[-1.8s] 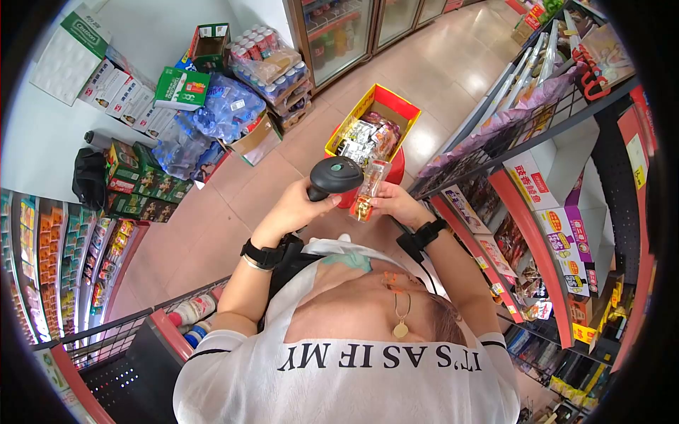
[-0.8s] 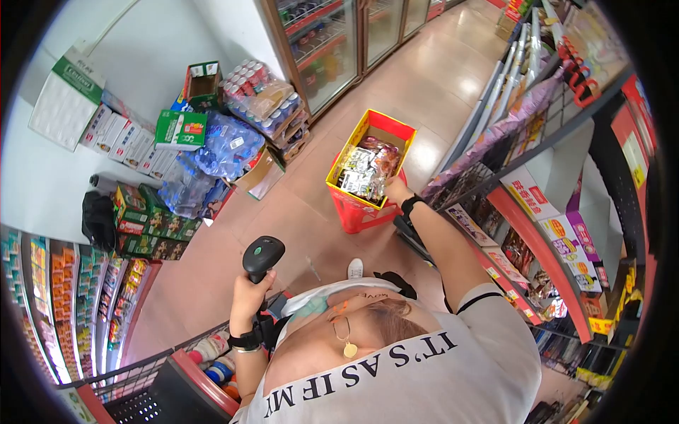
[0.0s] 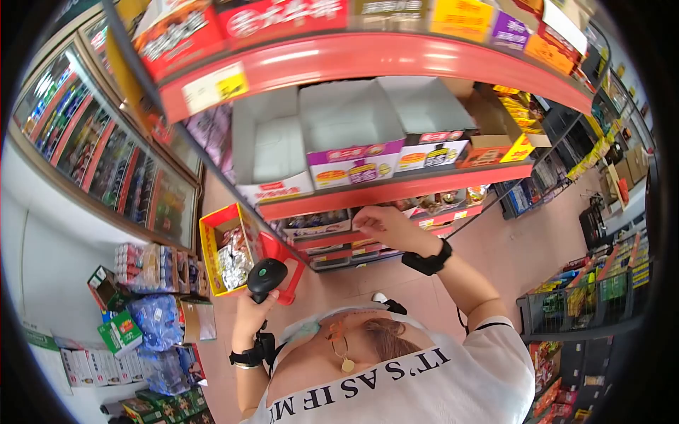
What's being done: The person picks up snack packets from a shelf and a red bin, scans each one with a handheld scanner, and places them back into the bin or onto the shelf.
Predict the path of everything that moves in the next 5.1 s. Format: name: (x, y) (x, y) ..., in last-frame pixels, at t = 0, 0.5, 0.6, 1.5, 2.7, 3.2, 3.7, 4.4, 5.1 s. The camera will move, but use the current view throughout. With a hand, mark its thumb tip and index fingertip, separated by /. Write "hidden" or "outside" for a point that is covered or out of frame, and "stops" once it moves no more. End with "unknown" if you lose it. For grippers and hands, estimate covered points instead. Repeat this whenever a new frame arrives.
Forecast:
black handheld barcode scanner: (266, 278) (333, 265) (342, 266) (360, 282) (301, 321) (259, 316) (230, 321) (206, 342) (203, 372)
clear and orange snack packet: hidden (478, 121) (474, 123) (509, 115) (352, 261) (287, 262) (254, 270) (258, 271) (249, 249)
left hand: (276, 293)/(273, 294) (344, 279)/(337, 278) (353, 281)/(345, 280) (374, 296)/(367, 298) (319, 333)/(313, 333) (275, 330)/(266, 327) (244, 334)/(238, 329) (219, 353)/(216, 353) (215, 378)/(218, 380)
right hand: (363, 229)/(359, 223) (487, 120)/(486, 110) (477, 124)/(477, 116) (506, 120)/(506, 101) (358, 263)/(344, 255) (289, 269)/(281, 260) (253, 272)/(247, 266) (255, 273)/(252, 270) (250, 263)/(249, 258)

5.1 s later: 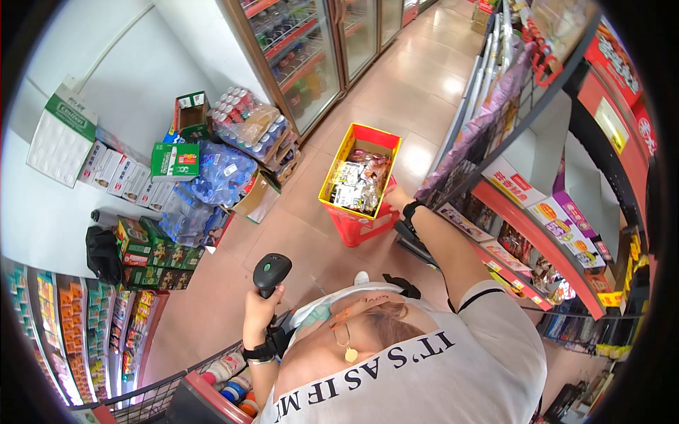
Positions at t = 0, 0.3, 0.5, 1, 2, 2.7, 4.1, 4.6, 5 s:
black handheld barcode scanner: (271, 272) (311, 252) (356, 242) (476, 260) (498, 250) (477, 262) (468, 270) (456, 272) (458, 274)
clear and orange snack packet: hidden hidden hidden hidden (607, 254) (606, 285) (510, 278) (506, 269) (499, 268)
left hand: (282, 288)/(279, 289) (318, 270)/(313, 271) (359, 263)/(353, 260) (472, 279)/(468, 270) (495, 270)/(489, 261) (474, 281)/(472, 267) (466, 292)/(461, 280) (456, 296)/(448, 284) (457, 298)/(449, 286)
right hand: (380, 199)/(382, 193) (409, 235)/(407, 232) (445, 242)/(444, 239) (577, 306)/(579, 295) (599, 258)/(602, 251) (605, 302)/(608, 285) (520, 278)/(512, 275) (503, 275)/(498, 264) (493, 275)/(489, 269)

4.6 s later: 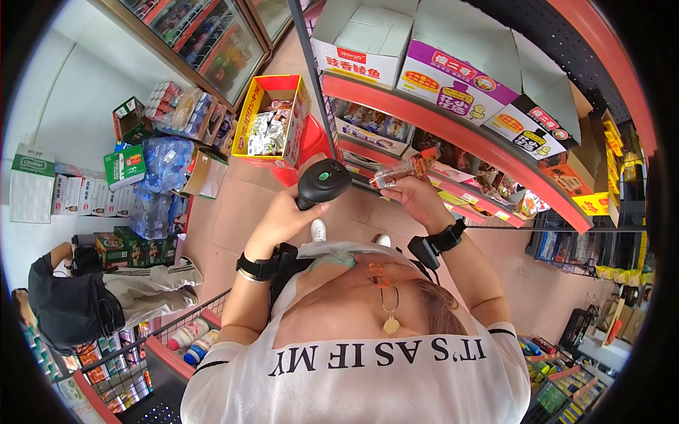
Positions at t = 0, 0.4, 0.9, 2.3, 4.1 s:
black handheld barcode scanner: (323, 182) (328, 185) (329, 193) (186, 220) (231, 254)
clear and orange snack packet: (403, 171) (399, 173) (387, 169) (269, 123) (342, 182)
left hand: (327, 209)/(321, 198) (331, 211)/(324, 200) (333, 218)/(322, 210) (195, 232)/(194, 238) (237, 253)/(237, 254)
right hand: (399, 178)/(390, 166) (393, 182)/(386, 175) (379, 179)/(370, 171) (271, 117)/(271, 116) (339, 188)/(340, 189)

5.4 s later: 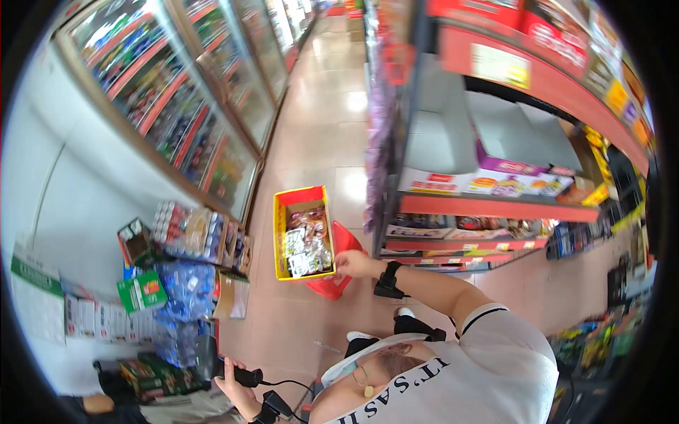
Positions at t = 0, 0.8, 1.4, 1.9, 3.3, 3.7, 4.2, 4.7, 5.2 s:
black handheld barcode scanner: (212, 360) (442, 260) (469, 283) (494, 278) (471, 320) (400, 334) (309, 338) (291, 336) (297, 334)
clear and orange snack packet: hidden (588, 168) (566, 157) (595, 213) (489, 286) (426, 296) (350, 308) (335, 310) (337, 313)
left hand: (228, 359)/(226, 357) (454, 277)/(445, 266) (480, 298)/(467, 287) (503, 295)/(494, 284) (488, 334)/(474, 325) (422, 351)/(408, 341) (331, 355)/(327, 349) (310, 353)/(308, 346) (315, 353)/(313, 347)
right hand: (339, 271)/(333, 265) (595, 170)/(594, 163) (573, 158)/(573, 159) (606, 196)/(609, 198) (497, 275)/(502, 275) (436, 281)/(438, 282) (358, 298)/(361, 299) (343, 299)/(344, 301) (345, 304)/(344, 305)

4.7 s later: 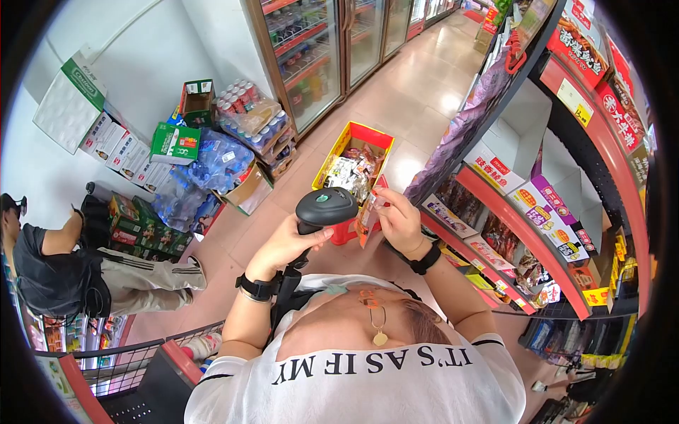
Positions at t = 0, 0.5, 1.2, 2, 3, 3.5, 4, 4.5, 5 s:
black handheld barcode scanner: (326, 208) (331, 210) (334, 214) (339, 210) (331, 158) (345, 102) (353, 70) (349, 76) (345, 76)
clear and orange snack packet: (368, 215) (367, 219) (370, 224) (375, 220) (369, 196) (371, 143) (355, 109) (361, 104) (376, 112)
left hand: (333, 230)/(331, 228) (336, 234)/(334, 232) (339, 238)/(336, 233) (344, 234)/(339, 234) (340, 174)/(336, 176) (354, 114)/(354, 117) (361, 89)/(359, 83) (350, 91)/(355, 83) (345, 86)/(345, 87)
right hand: (381, 209)/(383, 209) (380, 214)/(380, 212) (382, 218)/(382, 217) (385, 215)/(389, 216) (393, 186)/(393, 181) (393, 123)/(395, 122) (374, 101)/(371, 98) (361, 100)/(362, 95) (376, 106)/(380, 102)

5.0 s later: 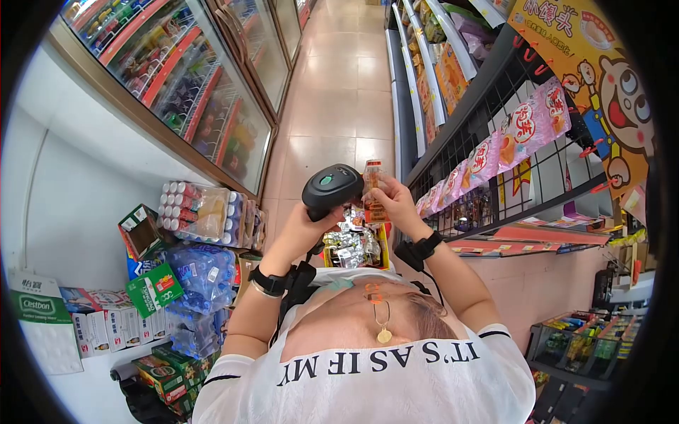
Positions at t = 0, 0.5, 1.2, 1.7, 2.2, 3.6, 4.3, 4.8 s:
black handheld barcode scanner: (332, 190) (338, 189) (281, 211) (308, 218) (457, 270) (551, 277) (558, 279) (573, 277)
clear and orange snack packet: (373, 193) (370, 195) (375, 232) hidden hidden hidden hidden hidden
clear and orange snack packet: hidden hidden hidden hidden hidden (595, 199) (614, 203) (613, 248)
left hand: (343, 210)/(341, 206) (346, 212)/(345, 212) (293, 229)/(291, 230) (318, 238)/(316, 238) (454, 295)/(459, 272) (550, 294)/(547, 284) (558, 296)/(553, 287) (571, 295)/(570, 283)
right hand: (374, 190)/(370, 175) (368, 197)/(364, 182) (373, 243)/(374, 229) (391, 262)/(392, 258) (474, 279)/(476, 274) (592, 211)/(592, 204) (618, 213)/(623, 200) (618, 256)/(621, 246)

